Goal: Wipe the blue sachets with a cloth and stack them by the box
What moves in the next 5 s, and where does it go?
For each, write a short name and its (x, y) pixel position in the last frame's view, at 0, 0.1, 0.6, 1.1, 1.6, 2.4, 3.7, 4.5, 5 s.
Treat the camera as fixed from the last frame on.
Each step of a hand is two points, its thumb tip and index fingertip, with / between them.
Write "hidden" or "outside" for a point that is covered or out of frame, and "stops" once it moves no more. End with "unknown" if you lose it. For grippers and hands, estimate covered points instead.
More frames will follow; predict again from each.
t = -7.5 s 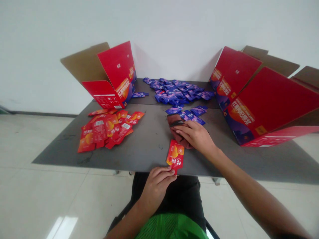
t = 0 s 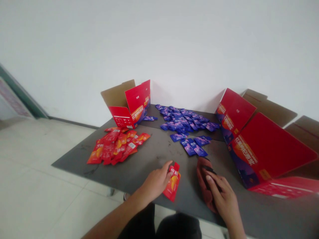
brown cloth with black trim: (206, 181) (206, 181) (206, 180) (174, 174) (179, 155) (166, 175) (177, 155) (167, 173) (163, 177)
red sachet: (172, 183) (173, 184) (172, 184) (166, 187) (171, 183) (166, 190) (171, 182) (166, 188) (169, 184)
left hand: (170, 172)/(171, 162) (171, 174)/(172, 163) (167, 217)/(172, 207) (164, 215)/(172, 208) (164, 210)/(173, 207) (166, 207)/(171, 207) stops
right hand: (208, 179)/(205, 172) (208, 179)/(205, 172) (207, 179)/(204, 172) (177, 182)/(172, 173) (175, 162)/(172, 156) (164, 181)/(162, 176) (174, 162)/(172, 156) (165, 179)/(163, 174) (163, 181)/(160, 175)

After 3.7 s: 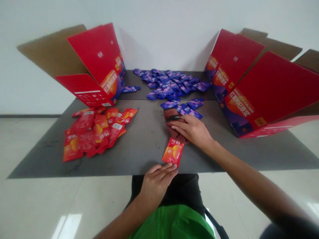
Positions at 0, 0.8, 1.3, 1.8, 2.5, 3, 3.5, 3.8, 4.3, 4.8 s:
brown cloth with black trim: (174, 123) (167, 145) (164, 150) (163, 152) (213, 135) (217, 148) (216, 147) (211, 144) (180, 131) (180, 132)
red sachet: (173, 152) (169, 158) (171, 154) (173, 145) (178, 152) (175, 151) (184, 149) (182, 149) (179, 152) (178, 152)
left hand: (174, 175)/(179, 171) (173, 174)/(179, 172) (173, 174)/(178, 172) (172, 173)/(177, 174) (181, 146)/(180, 142) (186, 139)/(184, 129) (183, 171)/(185, 168) (176, 178)/(181, 169) (172, 178)/(179, 171) (171, 177)/(178, 171)
right hand: (173, 131)/(169, 126) (167, 151)/(163, 146) (165, 154)/(160, 149) (164, 156)/(160, 151) (215, 138)/(212, 129) (220, 150)/(216, 141) (218, 149)/(214, 141) (211, 144)/(206, 136) (179, 137)/(175, 132) (179, 139)/(175, 134)

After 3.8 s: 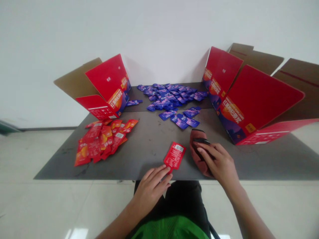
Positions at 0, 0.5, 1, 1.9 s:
brown cloth with black trim: (200, 150) (174, 139) (174, 139) (162, 161)
right hand: (200, 151)/(196, 143) (173, 144)/(170, 140) (173, 146)/(169, 142) (163, 162)/(159, 157)

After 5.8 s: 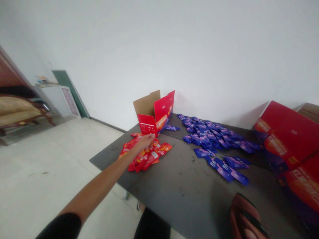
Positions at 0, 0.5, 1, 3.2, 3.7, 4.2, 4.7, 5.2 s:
brown cloth with black trim: hidden hidden (246, 232) hidden hidden hidden (249, 236) (252, 238)
blue sachet: (220, 169) (220, 169) (220, 169) (220, 169) (221, 169) (222, 170) (224, 170) (222, 181)
left hand: (155, 137)/(154, 140) (153, 143)/(152, 149) outside (218, 144)/(214, 141) (219, 165)/(218, 161) (227, 179)/(223, 170) (227, 178)/(226, 172) (230, 181)/(225, 181)

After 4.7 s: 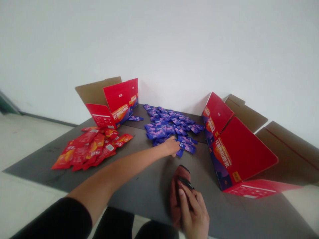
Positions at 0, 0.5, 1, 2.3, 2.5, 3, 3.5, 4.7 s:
brown cloth with black trim: (180, 194) (182, 195) (180, 194) (138, 182) (145, 175) (143, 178) (139, 183) (155, 159)
blue sachet: (178, 150) (171, 158) (148, 187) (144, 195) (143, 196) (142, 198) (138, 202) (147, 187)
left hand: (178, 155)/(178, 151) (172, 157)/(171, 158) (146, 186)/(145, 165) (128, 221)/(137, 217) (128, 220)/(138, 216) (128, 220)/(137, 216) stops
right hand: (181, 195)/(180, 184) (182, 196)/(182, 185) (180, 194)/(182, 184) (138, 186)/(136, 178) (142, 182)/(141, 176) (140, 186)/(138, 180) (138, 190)/(135, 184) (150, 165)/(149, 161)

